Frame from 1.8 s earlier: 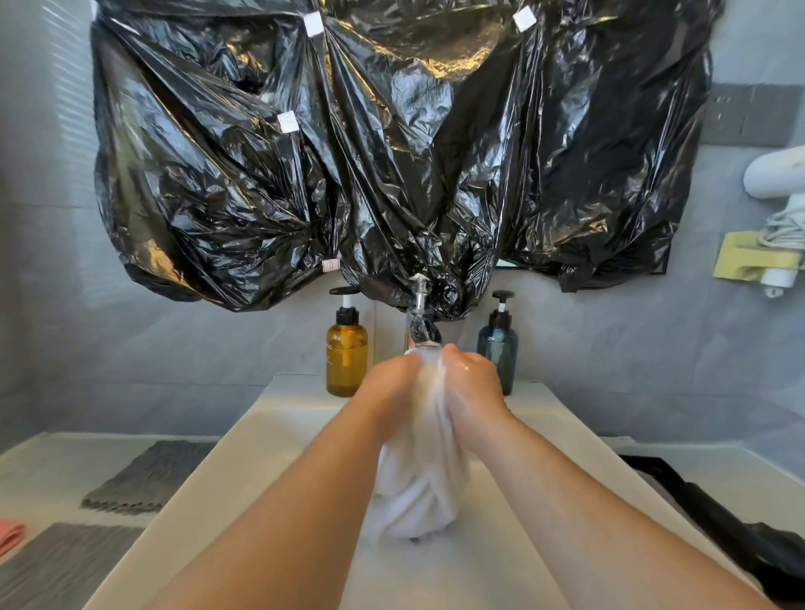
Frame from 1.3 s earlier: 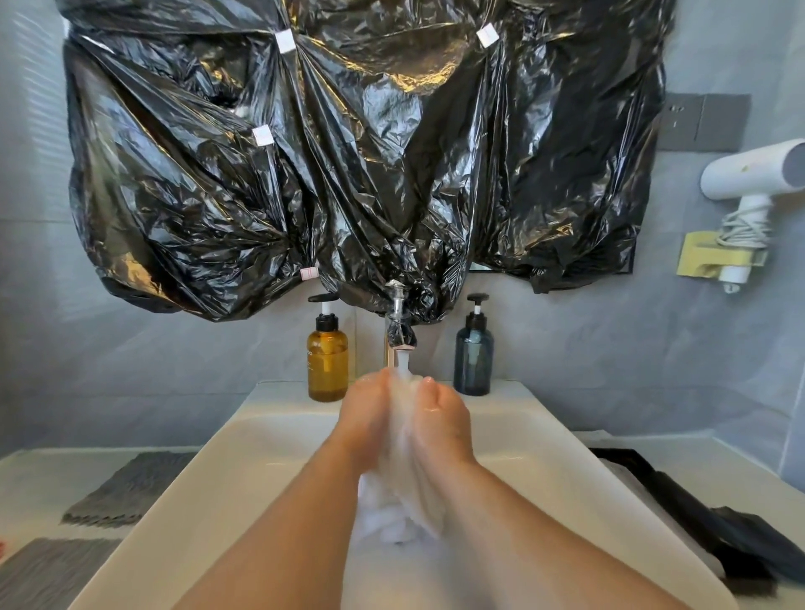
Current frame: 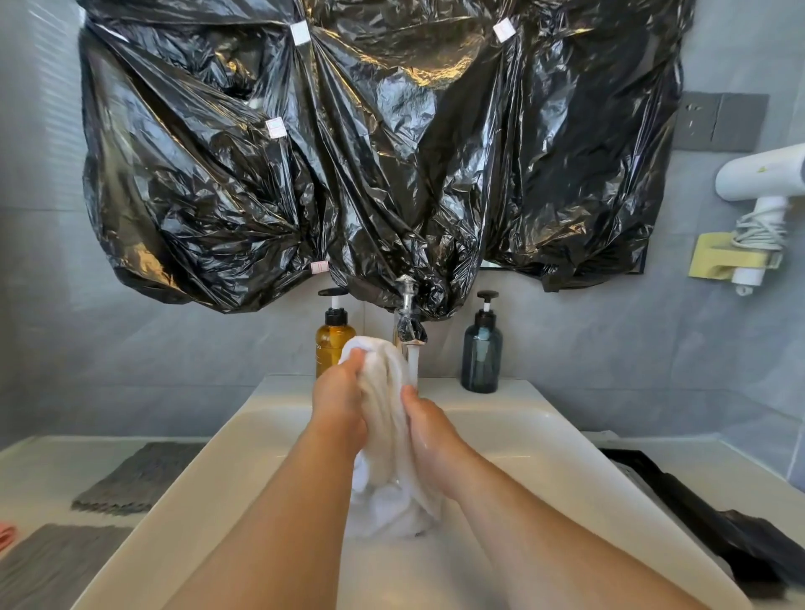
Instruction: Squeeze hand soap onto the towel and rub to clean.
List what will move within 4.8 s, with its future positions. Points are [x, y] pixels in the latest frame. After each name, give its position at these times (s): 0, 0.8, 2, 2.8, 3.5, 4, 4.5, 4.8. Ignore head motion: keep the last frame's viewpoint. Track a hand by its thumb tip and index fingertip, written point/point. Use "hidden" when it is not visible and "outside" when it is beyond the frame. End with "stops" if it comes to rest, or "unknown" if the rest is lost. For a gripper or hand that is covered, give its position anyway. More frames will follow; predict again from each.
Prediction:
white towel: [384, 447] [405, 469] [407, 461] [403, 461] [416, 438] [395, 458] [414, 460] [416, 445]
left hand: [362, 347]/[369, 367] [416, 384]/[421, 390] [383, 344]/[397, 373] [391, 373]/[393, 379] [403, 356]/[405, 362] [367, 364]/[378, 379] [408, 372]/[421, 386] [384, 356]/[406, 383]
right hand: [401, 383]/[379, 410] [436, 372]/[425, 399] [444, 355]/[433, 383] [397, 375]/[392, 386] [439, 407]/[422, 386] [412, 376]/[414, 383] [451, 365]/[434, 384] [441, 377]/[432, 384]

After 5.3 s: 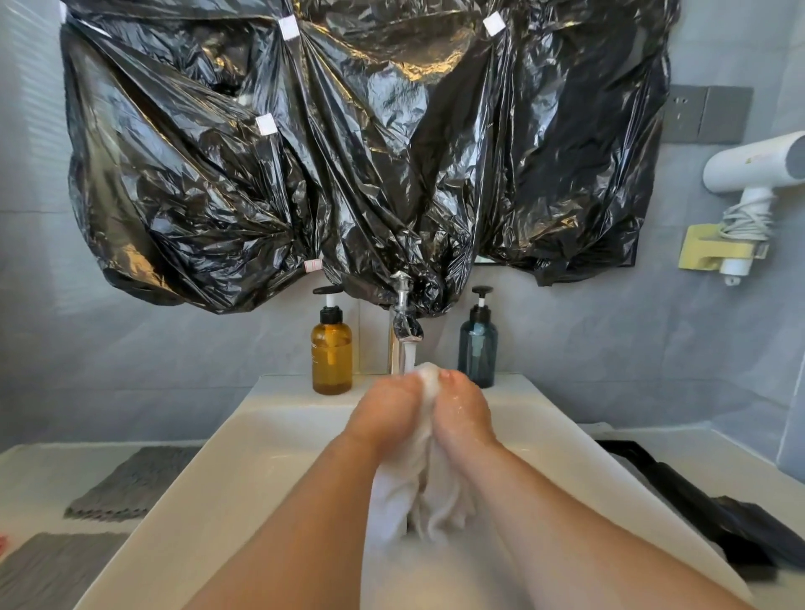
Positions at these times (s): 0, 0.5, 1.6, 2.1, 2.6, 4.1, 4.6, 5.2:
white towel: [418, 468] [411, 440] [414, 427] [417, 447] [402, 462] [400, 493] [375, 459] [383, 456]
left hand: [402, 388]/[405, 381] [376, 354]/[389, 386] [348, 374]/[357, 379] [387, 377]/[386, 370] [353, 353]/[371, 374] [416, 480]/[391, 483] [273, 453]/[276, 440] [380, 366]/[387, 375]
right hand: [448, 368]/[431, 381] [445, 356]/[432, 366] [440, 374]/[430, 380] [435, 390]/[423, 404] [411, 366]/[400, 391] [433, 385]/[429, 385] [432, 383]/[425, 386] [398, 410]/[408, 412]

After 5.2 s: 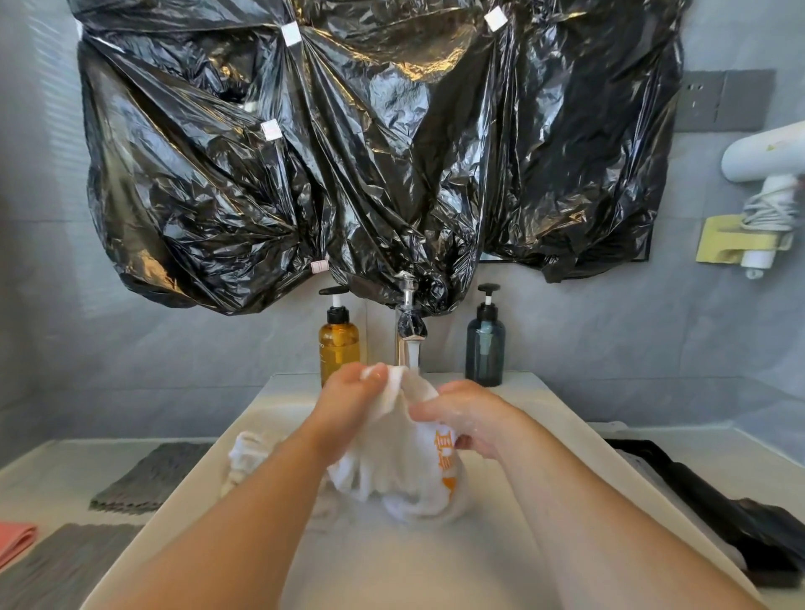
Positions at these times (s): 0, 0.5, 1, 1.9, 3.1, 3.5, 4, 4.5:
white towel: [387, 455] [400, 451] [388, 458] [403, 469] [402, 432] [392, 430] [411, 446] [392, 458]
left hand: [384, 366]/[392, 374] [419, 439]/[417, 425] [381, 362]/[393, 378] [392, 360]/[401, 354] [410, 367]/[435, 411] [368, 354]/[381, 378] [420, 391]/[430, 401] [400, 381]/[408, 389]
right hand: [402, 410]/[413, 412] [448, 351]/[437, 344] [419, 383]/[412, 389] [425, 377]/[411, 385] [438, 380]/[427, 360] [408, 379]/[407, 391] [454, 357]/[436, 375] [435, 372]/[414, 381]

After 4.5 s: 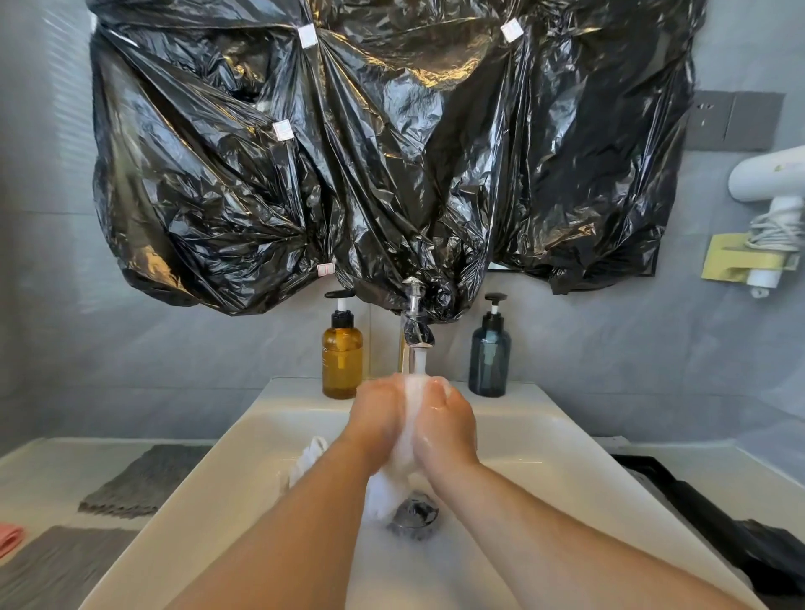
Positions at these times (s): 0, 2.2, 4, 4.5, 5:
white towel: [395, 468] [405, 456] [393, 458] [391, 449] [407, 465]
left hand: [405, 388]/[413, 397] [414, 400]/[426, 408] unknown
right hand: [441, 380]/[419, 389] [429, 391]/[415, 399] [419, 381]/[409, 395] [404, 388]/[396, 401] [429, 379]/[420, 393]

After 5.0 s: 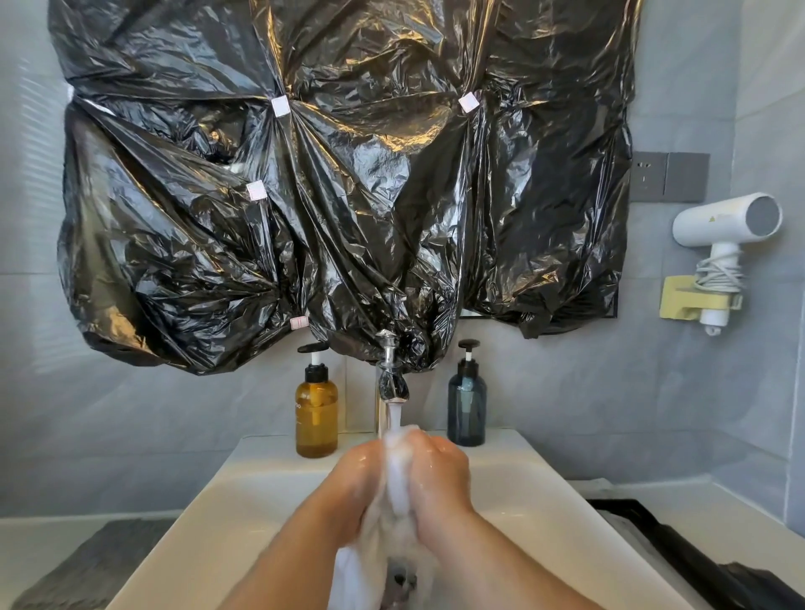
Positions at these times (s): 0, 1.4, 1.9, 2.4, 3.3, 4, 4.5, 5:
white towel: [384, 528] [409, 506] [374, 510] [409, 528] [377, 548] [373, 543] [393, 527] [412, 530]
left hand: [393, 449]/[406, 458] [414, 441]/[430, 482] [371, 419]/[391, 443] [393, 496]/[410, 520] [371, 426]/[382, 442] [376, 416]/[383, 439] [426, 450]/[432, 490] [399, 491]/[413, 469]
right hand: [405, 432]/[396, 447] [492, 403]/[473, 416] [401, 430]/[395, 443] [468, 405]/[456, 410] [408, 437]/[394, 459] [413, 430]/[392, 445] [495, 408]/[473, 418] [452, 437]/[448, 443]

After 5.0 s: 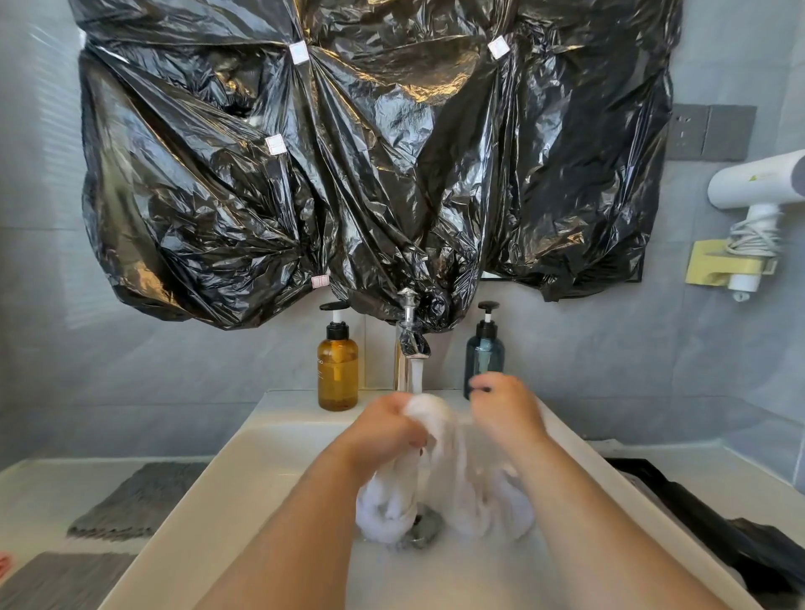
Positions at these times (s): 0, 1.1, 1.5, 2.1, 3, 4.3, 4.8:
white towel: [434, 478] [411, 482] [426, 469] [404, 482] [417, 448] [405, 415] [429, 475]
left hand: [422, 442]/[434, 423] [417, 391]/[428, 406] [421, 405]/[431, 426] [394, 382]/[404, 396] [383, 425]/[388, 409] [364, 368]/[374, 391] [427, 398]/[439, 424]
right hand: [471, 395]/[467, 401] [446, 371]/[422, 391] [486, 355]/[462, 380] [434, 375]/[417, 409] [462, 422]/[463, 431] [425, 385]/[413, 408] [463, 375]/[452, 393]

